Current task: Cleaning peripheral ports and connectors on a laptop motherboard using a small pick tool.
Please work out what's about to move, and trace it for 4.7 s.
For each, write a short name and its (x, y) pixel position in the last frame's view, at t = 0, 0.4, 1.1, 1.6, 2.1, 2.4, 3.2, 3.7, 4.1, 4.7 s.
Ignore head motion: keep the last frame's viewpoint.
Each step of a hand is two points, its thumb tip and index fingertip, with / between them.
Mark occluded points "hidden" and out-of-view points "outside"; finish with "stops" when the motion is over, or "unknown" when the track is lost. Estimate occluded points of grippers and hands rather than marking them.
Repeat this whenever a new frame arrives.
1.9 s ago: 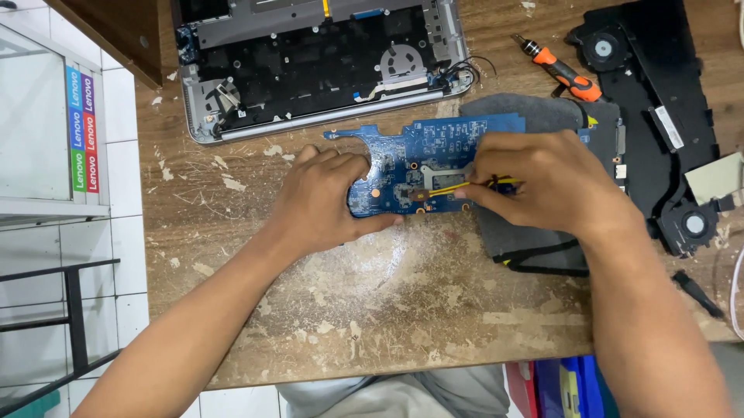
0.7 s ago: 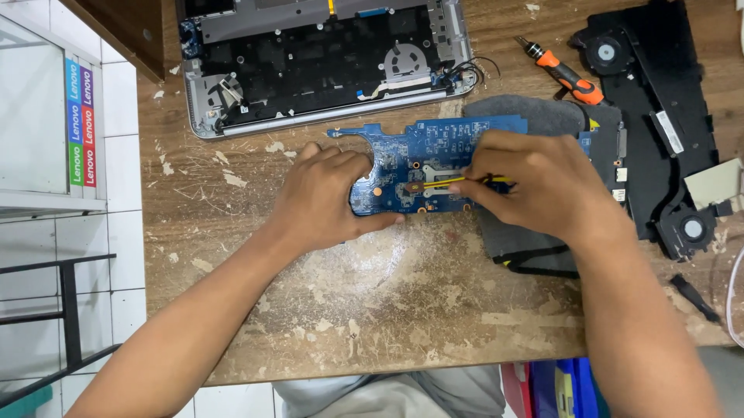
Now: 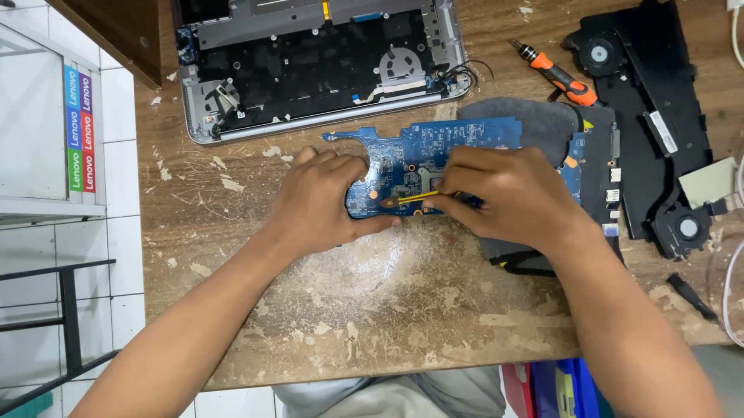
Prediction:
blue laptop motherboard: (439, 160) (454, 170) (447, 167) (450, 166) (447, 165) (459, 168) (462, 167) (467, 168) stops
yellow and black toothbrush: (436, 194) (463, 196) (449, 193) (450, 184) (449, 176) (468, 196) (474, 176) (483, 177) (499, 175) (515, 171)
right hand: (432, 196)/(448, 192) (456, 193)/(472, 193) (441, 195)/(459, 194) (444, 187)/(463, 188) (440, 182)/(461, 182) (462, 198)/(481, 198) (467, 184)/(492, 188) (483, 176)/(506, 179) (494, 177)/(518, 181) (509, 178)/(530, 173)

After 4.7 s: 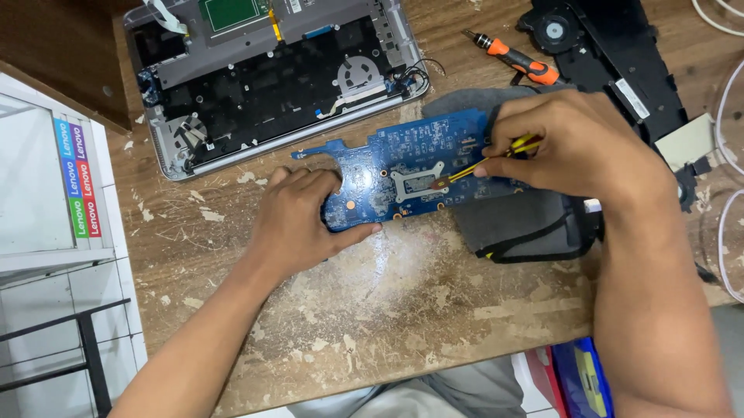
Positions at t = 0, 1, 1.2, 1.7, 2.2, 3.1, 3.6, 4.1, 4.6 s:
yellow and black toothbrush: (486, 161) (498, 155) (490, 157) (469, 168) (462, 171) (453, 158) (492, 133) (494, 169) (457, 179)
right hand: (481, 169)/(501, 161) (493, 165)/(512, 161) (484, 167)/(506, 162) (467, 171)/(484, 168) (463, 175)/(475, 171) (444, 164)/(461, 155) (476, 141)/(500, 133) (487, 180)/(512, 166) (457, 179)/(475, 174)

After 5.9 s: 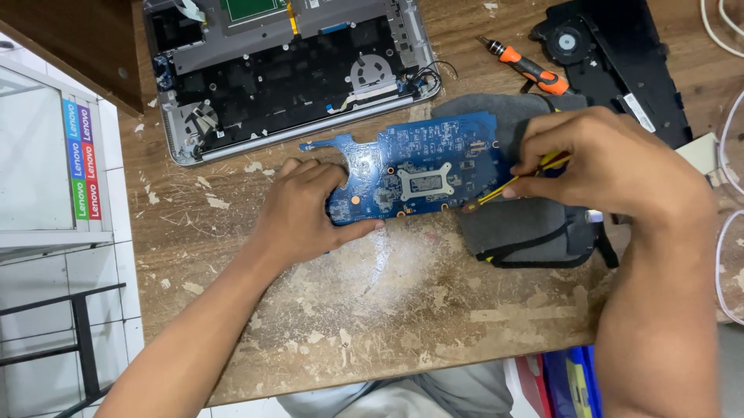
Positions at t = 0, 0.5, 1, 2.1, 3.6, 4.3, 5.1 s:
blue laptop motherboard: (448, 167) (446, 168) (423, 160) (337, 211) stops
yellow and black toothbrush: (517, 180) (599, 73) (579, 101) (498, 135) (403, 182) (387, 206) (388, 225)
left hand: (380, 229)/(345, 192) (376, 231)/(342, 194) (352, 222)/(319, 182) (269, 215)/(228, 236) (346, 253)/(324, 160) stops
right hand: (509, 192)/(524, 179) (552, 82)/(585, 62) (530, 103)/(552, 112) (442, 167)/(446, 163) (413, 185)/(399, 171) (392, 204)/(386, 207) (394, 221)/(388, 226)

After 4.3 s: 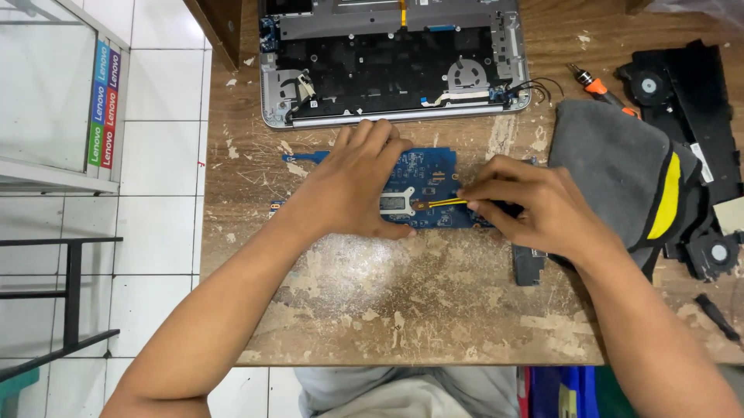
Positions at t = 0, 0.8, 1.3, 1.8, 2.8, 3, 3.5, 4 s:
yellow and black toothbrush: (467, 201) (469, 218) (472, 212) (468, 201) (463, 211) (464, 196) (465, 194) (469, 188)
right hand: (473, 199)/(466, 201) (476, 215)/(469, 219) (476, 213)/(470, 214) (471, 199)/(463, 201) (465, 205)/(464, 208) (466, 198)/(465, 199) (467, 196)/(468, 198) (471, 189)/(471, 191)

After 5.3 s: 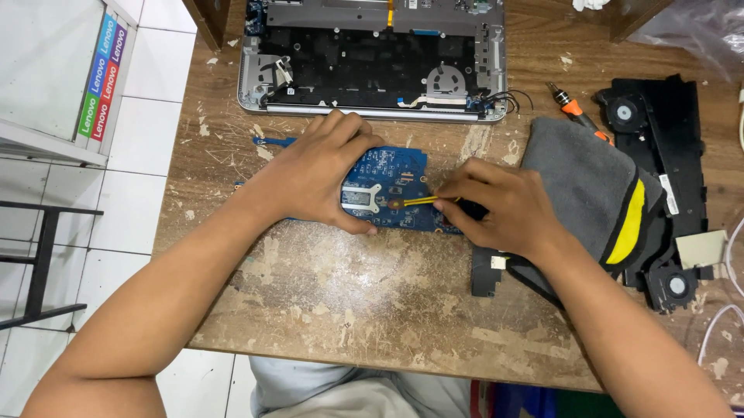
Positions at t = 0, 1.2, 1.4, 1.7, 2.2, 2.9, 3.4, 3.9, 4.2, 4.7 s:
yellow and black toothbrush: (437, 200) (438, 198) (441, 189) (438, 205) (438, 207) (454, 181) (446, 186) (442, 192) (430, 199) (429, 202)
right hand: (439, 198)/(440, 200) (440, 196)/(441, 199) (444, 188)/(443, 190) (439, 201)/(441, 204) (441, 201)/(442, 204) (457, 180)/(453, 181) (446, 190)/(443, 190) (443, 192)/(443, 195) (432, 192)/(434, 196) (431, 203)/(434, 207)

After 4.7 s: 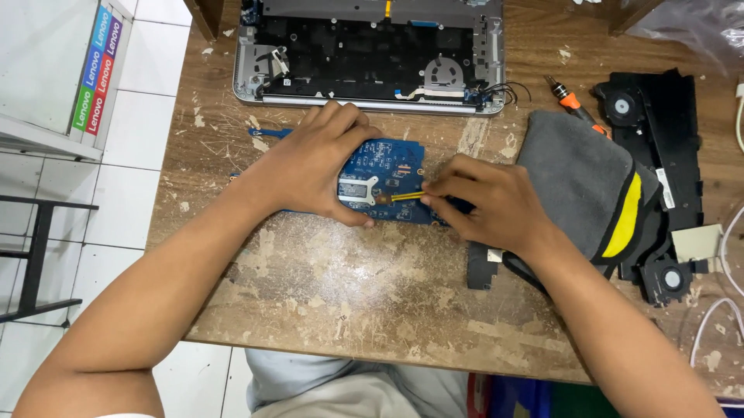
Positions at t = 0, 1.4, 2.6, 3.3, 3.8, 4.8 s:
blue laptop motherboard: (375, 182) (376, 182) (374, 182) (362, 174) (345, 175) (338, 182)
yellow and black toothbrush: (425, 194) (428, 203) (481, 195) (476, 182) (480, 183) (470, 193)
left hand: (370, 228)/(375, 139) (370, 230)/(375, 139) (364, 231)/(382, 135) (355, 223)/(371, 126) (339, 224)/(354, 127) (391, 219)/(400, 185)
right hand: (428, 195)/(431, 199) (433, 201)/(437, 204) (479, 201)/(483, 202) (471, 188)/(476, 184) (473, 185)/(479, 183) (467, 198)/(470, 198)

